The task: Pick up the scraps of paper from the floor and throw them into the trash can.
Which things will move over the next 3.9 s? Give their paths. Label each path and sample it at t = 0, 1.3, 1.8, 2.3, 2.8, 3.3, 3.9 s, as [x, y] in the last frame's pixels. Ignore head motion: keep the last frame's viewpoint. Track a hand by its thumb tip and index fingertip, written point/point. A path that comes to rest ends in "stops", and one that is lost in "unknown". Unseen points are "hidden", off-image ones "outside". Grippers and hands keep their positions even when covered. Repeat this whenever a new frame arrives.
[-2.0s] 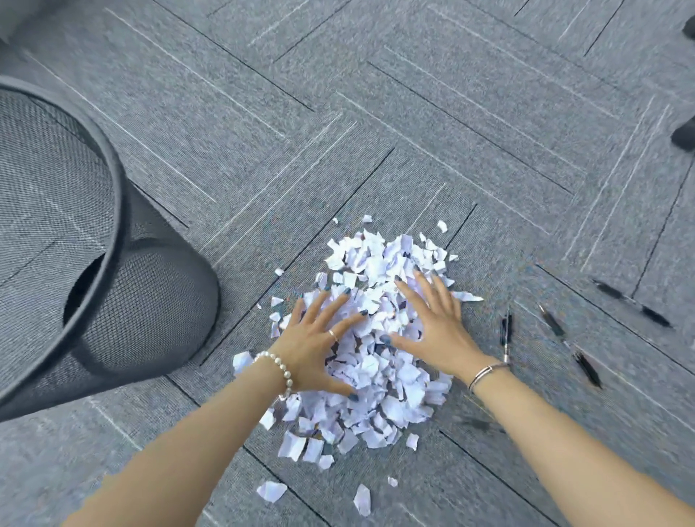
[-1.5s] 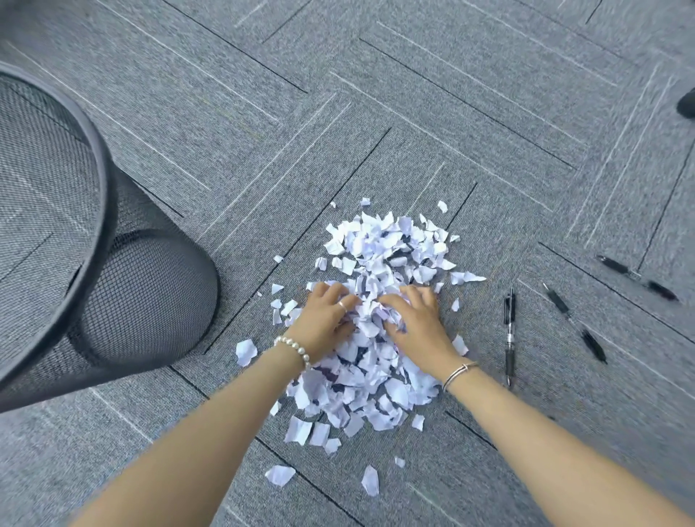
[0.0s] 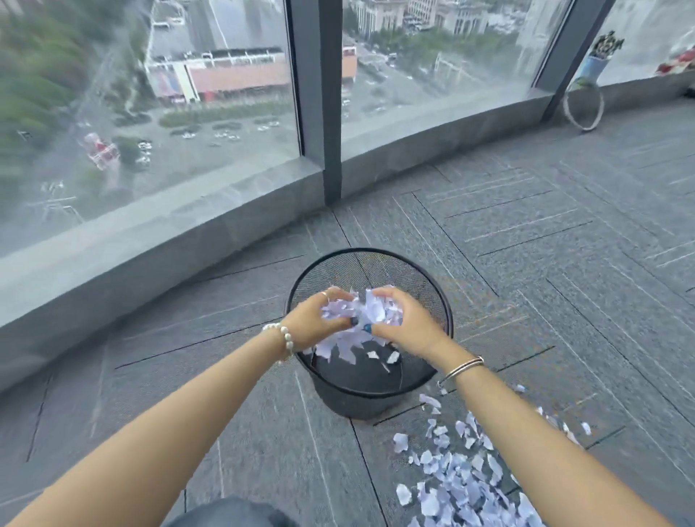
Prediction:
handful of white paper scraps: [361, 312] [368, 362] stops
handful of white paper scraps: hidden [533, 435] [533, 435] [525, 448] [496, 478] [506, 456] [581, 364]
left hand: [359, 320]/[356, 301] [549, 309]/[541, 294] [528, 429]/[532, 393] [511, 469]/[534, 427] [481, 494]/[490, 461] [488, 453]/[495, 440] [556, 366]/[540, 342]
right hand: [368, 327]/[368, 293] [569, 319]/[564, 298] [562, 459]/[577, 434] [516, 470]/[547, 426] [503, 500]/[516, 458] [526, 473]/[526, 457] [609, 380]/[612, 362]

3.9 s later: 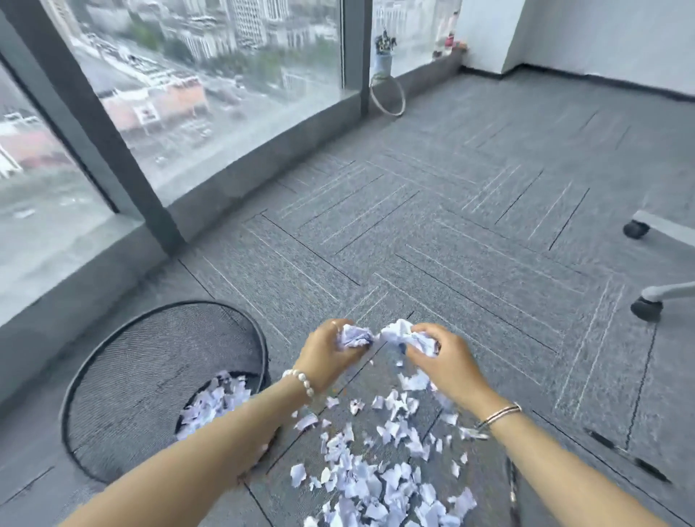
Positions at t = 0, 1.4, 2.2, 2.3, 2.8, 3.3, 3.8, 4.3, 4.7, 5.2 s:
handful of white paper scraps: [389, 337] [164, 431] hidden hidden hidden hidden hidden hidden hidden hidden
handful of white paper scraps: hidden hidden [384, 509] [384, 509] [384, 509] [379, 514] [376, 512] [377, 509] [375, 437] [346, 343]
left hand: [369, 348]/[358, 330] [153, 381]/[153, 374] [328, 352]/[325, 341] [362, 359]/[360, 350] [387, 508]/[366, 464] outside/[370, 472] outside/[379, 479] [363, 507]/[367, 491] [368, 431]/[355, 416] [342, 342]/[324, 327]
right hand: [406, 344]/[408, 325] [187, 377]/[186, 370] [339, 346]/[333, 330] [366, 358]/[360, 342] [403, 498]/[414, 470] outside/[405, 479] outside/[388, 476] [389, 520]/[383, 496] [382, 449]/[389, 433] [355, 353]/[359, 351]

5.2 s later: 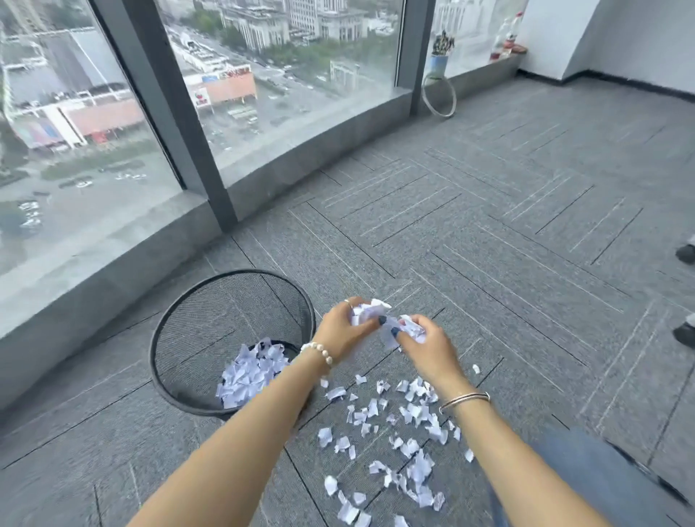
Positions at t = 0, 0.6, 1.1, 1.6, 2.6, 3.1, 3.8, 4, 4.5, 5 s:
handful of white paper scraps: [388, 321] [241, 314] [234, 376] hidden hidden hidden hidden hidden hidden hidden
handful of white paper scraps: hidden hidden hidden hidden [419, 408] [419, 408] [419, 408] [419, 408] [398, 418] [396, 413]
left hand: [385, 318]/[369, 305] [243, 323]/[233, 314] [240, 324]/[241, 313] [266, 303]/[264, 291] [406, 423]/[408, 379] [417, 424]/[421, 395] [377, 406]/[369, 370] [367, 423]/[357, 380] [390, 452]/[396, 416] [397, 430]/[402, 405]
right hand: [395, 330]/[398, 330] [241, 318]/[245, 305] [255, 319]/[257, 314] [282, 290]/[277, 286] [430, 430]/[445, 405] [466, 423]/[477, 406] [412, 434]/[426, 401] [413, 422]/[426, 393] [394, 426]/[400, 400] [396, 427]/[401, 385]

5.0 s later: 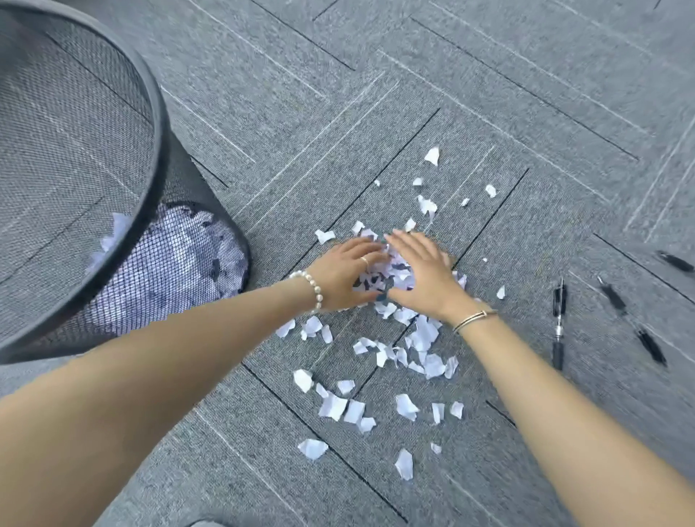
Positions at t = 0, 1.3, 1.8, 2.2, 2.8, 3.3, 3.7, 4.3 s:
handful of white paper scraps: [382, 272] [394, 288] [468, 139] outside outside hidden hidden hidden
left hand: [387, 295]/[389, 259] [371, 282]/[378, 275] [422, 126]/[424, 120] outside outside [5, 19]/outside [412, 124]/[415, 91] [399, 319]/[395, 274]
right hand: [385, 290]/[386, 232] [397, 291]/[398, 273] [466, 150]/[466, 150] outside outside [7, 21]/outside [446, 120]/[446, 95] [395, 334]/[413, 285]

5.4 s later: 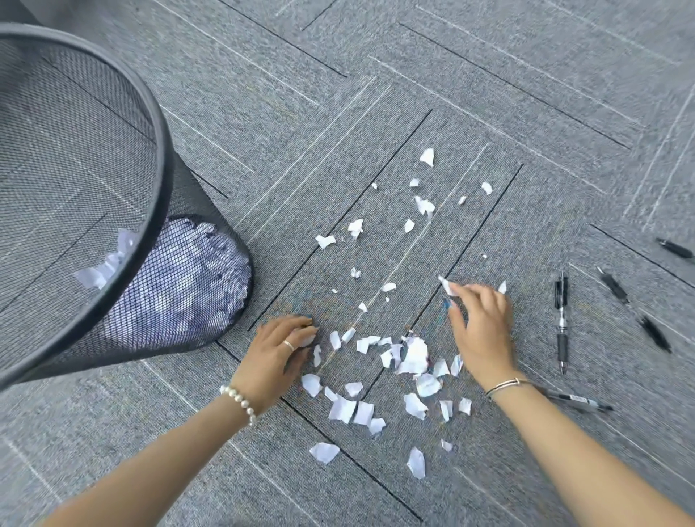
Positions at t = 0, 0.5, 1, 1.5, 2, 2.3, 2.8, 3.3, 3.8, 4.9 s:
small white paper scraps: [483, 300] [483, 300] [483, 300] [483, 300] [394, 288] [387, 292] [382, 301] hidden hidden hidden
small white paper scraps: [355, 228] [355, 228] [355, 228] [355, 228] [355, 228] [355, 228] [355, 228] [355, 228] [358, 231] [342, 237]
small white paper scraps: [425, 205] [425, 205] [425, 205] [425, 205] [425, 205] [425, 205] [425, 205] [425, 205] [425, 205] [418, 235]
left hand: [308, 352]/[316, 331] [342, 373]/[348, 363] [357, 332]/[373, 310] [378, 287]/[378, 261] [356, 277]/[363, 267] [370, 279]/[375, 263] [370, 308]/[368, 296] [370, 327]/[374, 324] [354, 242]/[363, 215] [338, 241]/[339, 239]
right hand: [452, 303]/[454, 281] [429, 338]/[424, 330] [489, 293]/[506, 275] [479, 299]/[482, 292] [401, 290]/[399, 274] [391, 292]/[388, 283] [384, 300]/[385, 297] [388, 312]/[392, 323] [378, 260]/[378, 252] [412, 229]/[412, 230]

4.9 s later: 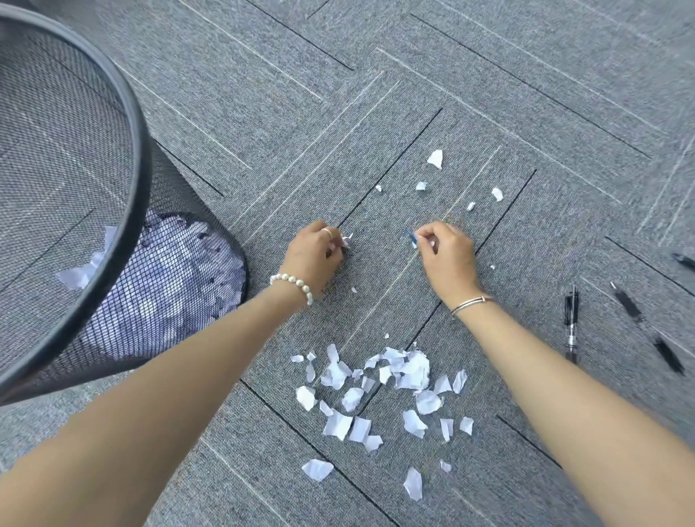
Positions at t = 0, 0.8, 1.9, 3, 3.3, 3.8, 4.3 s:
small white paper scraps: [343, 241] [343, 363] hidden hidden hidden hidden hidden
small white paper scrap: [497, 193] [497, 193] [497, 193] [497, 193] [499, 193] [471, 205] hidden
left hand: [339, 246]/[340, 243] [359, 363]/[368, 353] [323, 331]/[326, 304] [393, 216]/[383, 211] [381, 189]/[367, 175] [386, 184]/[380, 183] [431, 187]/[423, 187]
right hand: [418, 235]/[417, 237] [395, 358]/[391, 354] [361, 260]/[351, 231] [466, 221]/[466, 201] [499, 195]/[501, 187] [472, 208]/[472, 196] [465, 206]/[466, 208]

